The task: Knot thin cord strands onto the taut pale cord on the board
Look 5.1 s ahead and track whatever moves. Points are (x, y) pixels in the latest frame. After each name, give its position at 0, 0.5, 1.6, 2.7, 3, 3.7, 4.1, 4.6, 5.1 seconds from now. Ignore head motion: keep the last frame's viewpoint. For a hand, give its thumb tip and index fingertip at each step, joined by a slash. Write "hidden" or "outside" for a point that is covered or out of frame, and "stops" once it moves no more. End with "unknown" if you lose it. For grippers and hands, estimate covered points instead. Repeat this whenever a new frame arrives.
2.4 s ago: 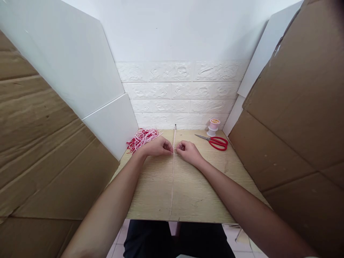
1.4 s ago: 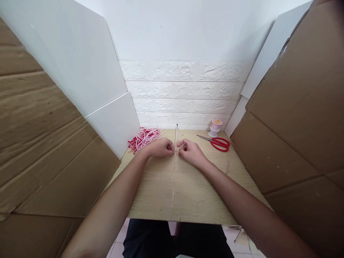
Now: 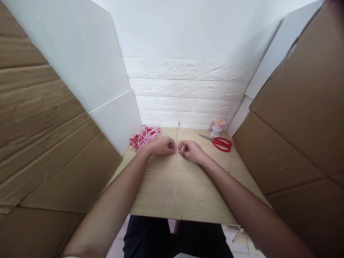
left hand: (175, 153)/(175, 153) (175, 153)/(175, 152) (175, 152)/(175, 151) (177, 151)/(177, 151) (178, 147)/(174, 151) (180, 149)/(175, 153) (180, 148)/(174, 152) (177, 149)/(176, 152) (177, 152)/(177, 151)
right hand: (181, 152)/(180, 151) (181, 151)/(180, 151) (181, 153)/(183, 154) (179, 150)/(181, 145) stops

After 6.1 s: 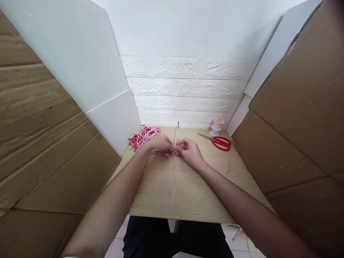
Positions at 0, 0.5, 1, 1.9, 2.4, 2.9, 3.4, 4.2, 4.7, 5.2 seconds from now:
left hand: (175, 152)/(176, 154) (174, 152)/(172, 154) (175, 152)/(175, 142) (173, 152)/(175, 143) (172, 151)/(174, 149) (173, 149)/(171, 150) (164, 151)/(162, 151) (172, 151)/(171, 152) (170, 149)/(168, 151) (170, 150)/(167, 151)
right hand: (176, 148)/(176, 145) (176, 149)/(176, 146) (175, 149)/(175, 147) (175, 152)/(174, 151) (176, 152)/(174, 151) (175, 150)/(175, 148) (185, 148)/(180, 146) (181, 149)/(181, 150) stops

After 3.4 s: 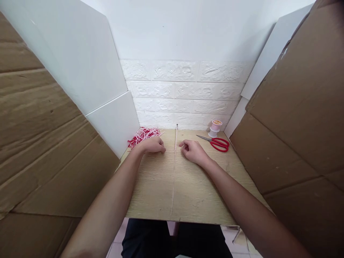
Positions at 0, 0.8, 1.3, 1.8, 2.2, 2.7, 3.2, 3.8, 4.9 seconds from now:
left hand: (163, 152)/(161, 153) (171, 152)/(170, 153) (170, 151)/(168, 153) (170, 151)/(167, 153) (171, 149)/(172, 150) (170, 152)/(176, 152) (175, 153)/(174, 152) stops
right hand: (184, 150)/(179, 148) (180, 151)/(180, 152) (180, 149)/(180, 151) (179, 149)/(180, 151) (180, 150)/(181, 152) (180, 150)/(180, 152) (180, 150)/(180, 152) (179, 149)/(180, 152) (177, 152)/(177, 147)

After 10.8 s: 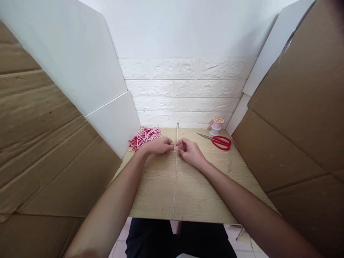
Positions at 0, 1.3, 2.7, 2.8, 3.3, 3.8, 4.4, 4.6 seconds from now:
left hand: (173, 149)/(170, 152) (173, 154)/(171, 155) (169, 148)/(168, 151) (170, 149)/(168, 152) (170, 149)/(167, 152) (169, 151)/(167, 153) (172, 149)/(178, 147) (174, 153)/(177, 152)
right hand: (180, 150)/(176, 146) (181, 152)/(182, 154) stops

